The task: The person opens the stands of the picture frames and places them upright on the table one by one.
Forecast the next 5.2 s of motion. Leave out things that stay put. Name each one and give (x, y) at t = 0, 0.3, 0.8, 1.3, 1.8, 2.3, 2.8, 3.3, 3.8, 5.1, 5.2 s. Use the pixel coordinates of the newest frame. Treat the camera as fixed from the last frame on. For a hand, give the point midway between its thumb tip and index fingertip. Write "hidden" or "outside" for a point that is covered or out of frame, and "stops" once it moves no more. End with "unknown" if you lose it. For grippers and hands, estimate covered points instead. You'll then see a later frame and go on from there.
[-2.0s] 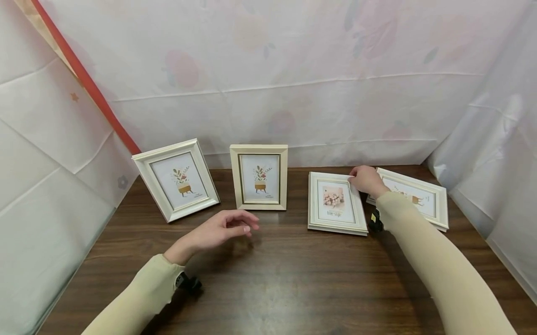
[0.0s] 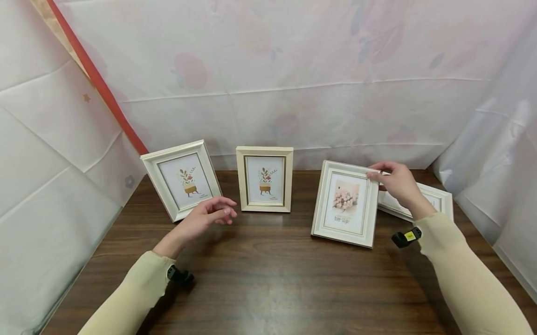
white picture frame with pink flower photo: (346, 203) (348, 204) (349, 208) (347, 208) (347, 212) (352, 231) (363, 244) (357, 240) (355, 240) (370, 249) (370, 249)
left hand: (225, 208) (225, 209) (231, 212) (238, 220) (243, 227) (246, 229) (254, 233) (275, 242) (304, 263) (295, 247) (295, 245)
right hand: (362, 171) (366, 171) (369, 173) (372, 169) (373, 173) (376, 184) (382, 186) (374, 183) (372, 182) (373, 187) (373, 188)

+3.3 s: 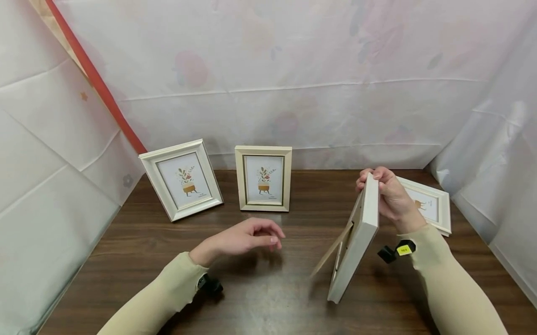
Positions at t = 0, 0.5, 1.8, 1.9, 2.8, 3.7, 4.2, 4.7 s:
white picture frame with pink flower photo: (355, 239) (353, 239) (368, 248) (367, 248) (357, 236) (345, 191) (338, 182) (336, 182)
left hand: (274, 241) (302, 262) (294, 246) (293, 244) (274, 237) (260, 242) (254, 249) (250, 245)
right hand: (372, 183) (370, 181) (370, 187) (371, 187) (375, 182) (375, 157) (367, 153) (362, 153)

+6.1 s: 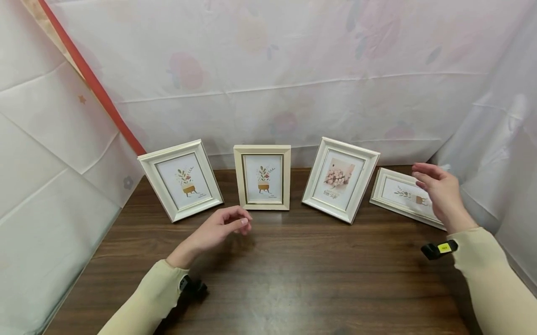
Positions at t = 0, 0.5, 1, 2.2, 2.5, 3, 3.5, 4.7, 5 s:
white picture frame with yellow vase print: (411, 197) (411, 197) (411, 197) (406, 195) (410, 196) (425, 197) (431, 191) (415, 203) (401, 204)
left hand: (242, 223) (246, 230) (251, 234) (262, 248) (262, 248) (258, 246) (254, 242) (238, 219) (234, 215)
right hand: (407, 168) (430, 185) (431, 178) (383, 174) (392, 168) (408, 156) (426, 150) (436, 161) (423, 164)

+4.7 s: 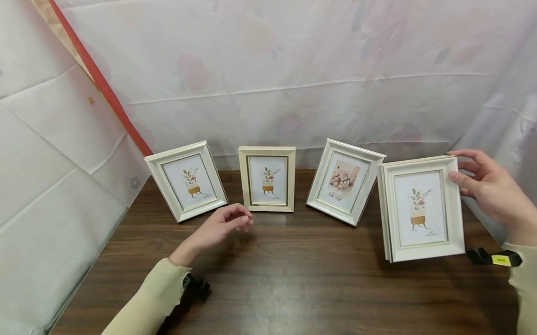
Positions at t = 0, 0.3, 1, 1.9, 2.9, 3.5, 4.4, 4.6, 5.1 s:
white picture frame with yellow vase print: (420, 208) (407, 214) (373, 222) (387, 252) (372, 250) (373, 249) (388, 252) (394, 250) (429, 229)
left hand: (242, 220) (238, 216) (243, 222) (262, 236) (334, 280) (329, 276) (317, 270) (304, 262) (273, 243)
right hand: (443, 163) (430, 167) (400, 175) (397, 179) (380, 181) (381, 181) (392, 182) (409, 188) (468, 184)

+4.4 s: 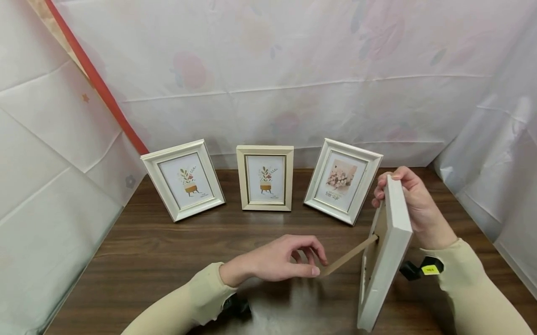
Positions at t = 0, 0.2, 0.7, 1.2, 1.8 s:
white picture frame with yellow vase print: (385, 250) (392, 249) (425, 228) (435, 204) (428, 196)
left hand: (316, 268) (303, 261) (271, 243) (261, 243) (255, 239)
right hand: (390, 182) (407, 188) (463, 184) (479, 172) (472, 172)

